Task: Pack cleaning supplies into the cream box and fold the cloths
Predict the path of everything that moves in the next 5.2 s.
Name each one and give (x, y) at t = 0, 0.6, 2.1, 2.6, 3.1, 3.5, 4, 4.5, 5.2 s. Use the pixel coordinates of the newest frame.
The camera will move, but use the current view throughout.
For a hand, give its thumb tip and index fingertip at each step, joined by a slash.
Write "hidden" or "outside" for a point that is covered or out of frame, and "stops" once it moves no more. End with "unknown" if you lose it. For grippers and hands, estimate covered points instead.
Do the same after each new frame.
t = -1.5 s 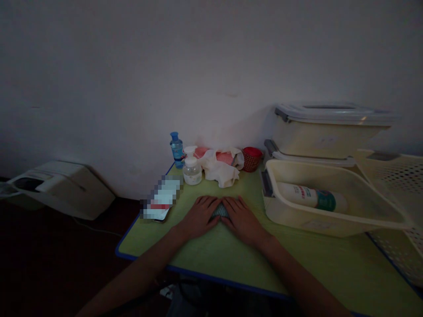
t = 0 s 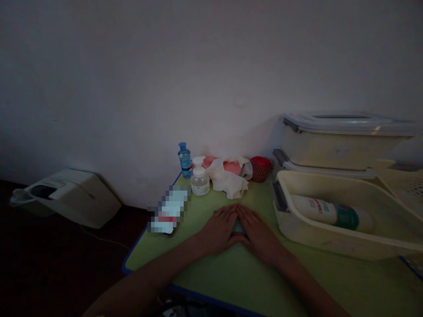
green patterned cloth: (238, 228) (239, 226) (237, 211) (237, 211) (239, 210) (240, 205) (237, 216) stops
left hand: (245, 239)/(240, 212) (242, 242)/(240, 212) (227, 204)/(221, 206) (226, 202)/(223, 204) (229, 207)/(225, 201) (232, 210)/(227, 198) (225, 199)/(227, 199) (230, 209)/(235, 210) (232, 210)/(236, 212)
right hand: (235, 234)/(234, 211) (238, 232)/(236, 210) (249, 209)/(253, 214) (250, 208)/(252, 214) (251, 207)/(250, 209) (252, 208)/(250, 206) (242, 230)/(241, 198) (238, 223)/(236, 206) (247, 220)/(236, 202)

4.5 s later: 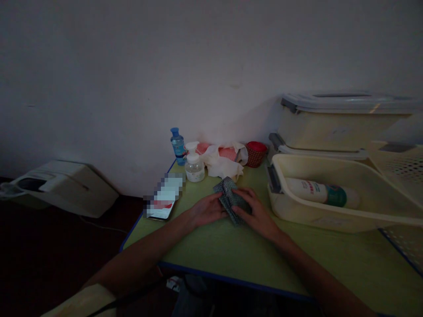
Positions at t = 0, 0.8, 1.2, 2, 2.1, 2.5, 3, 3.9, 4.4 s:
green patterned cloth: (231, 200) (230, 199) (225, 194) (222, 193) (223, 193) (223, 194) (222, 192) (227, 203) (231, 207)
right hand: (233, 206)/(231, 190) (242, 202)/(231, 187) (238, 207)/(224, 190) (226, 214)/(219, 200) (229, 210)/(221, 200) (227, 217)/(221, 197) (234, 212)/(221, 198) (234, 219)/(223, 214) (233, 215)/(227, 208)

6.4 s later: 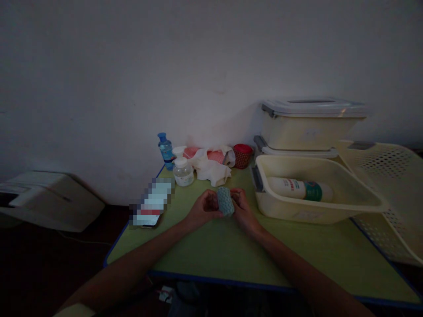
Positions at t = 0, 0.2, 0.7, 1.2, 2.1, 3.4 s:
green patterned cloth: (225, 202) (226, 201) (220, 197) (217, 201) (221, 197) (216, 196)
left hand: (225, 215)/(217, 200) (224, 212)/(218, 200) (217, 198)/(218, 194) (216, 195)/(212, 192) (224, 209)/(223, 199) (221, 207)/(218, 192)
right hand: (228, 198)/(230, 192) (225, 201)/(226, 198) (221, 202)/(225, 201) (222, 202)/(224, 200) (226, 199)/(228, 198) (317, 201)/(315, 197)

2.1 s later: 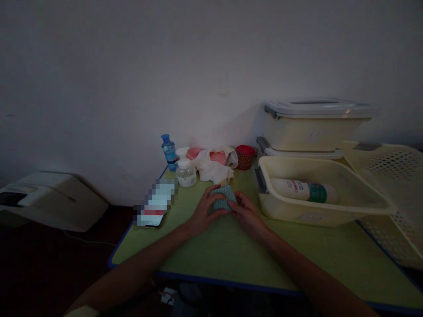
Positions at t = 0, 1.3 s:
right hand: (229, 200)/(231, 199) (321, 203)/(319, 198)

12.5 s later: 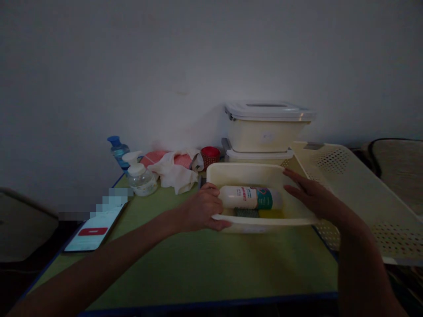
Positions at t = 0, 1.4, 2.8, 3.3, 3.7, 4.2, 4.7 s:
open cream plastic box: (259, 198) (271, 190) stops
white disposable gloves: (177, 176) (181, 178) (176, 198) (181, 195) (183, 194) (181, 205) (184, 205)
left hand: (232, 225)/(212, 219) (182, 192)/(182, 177) unknown

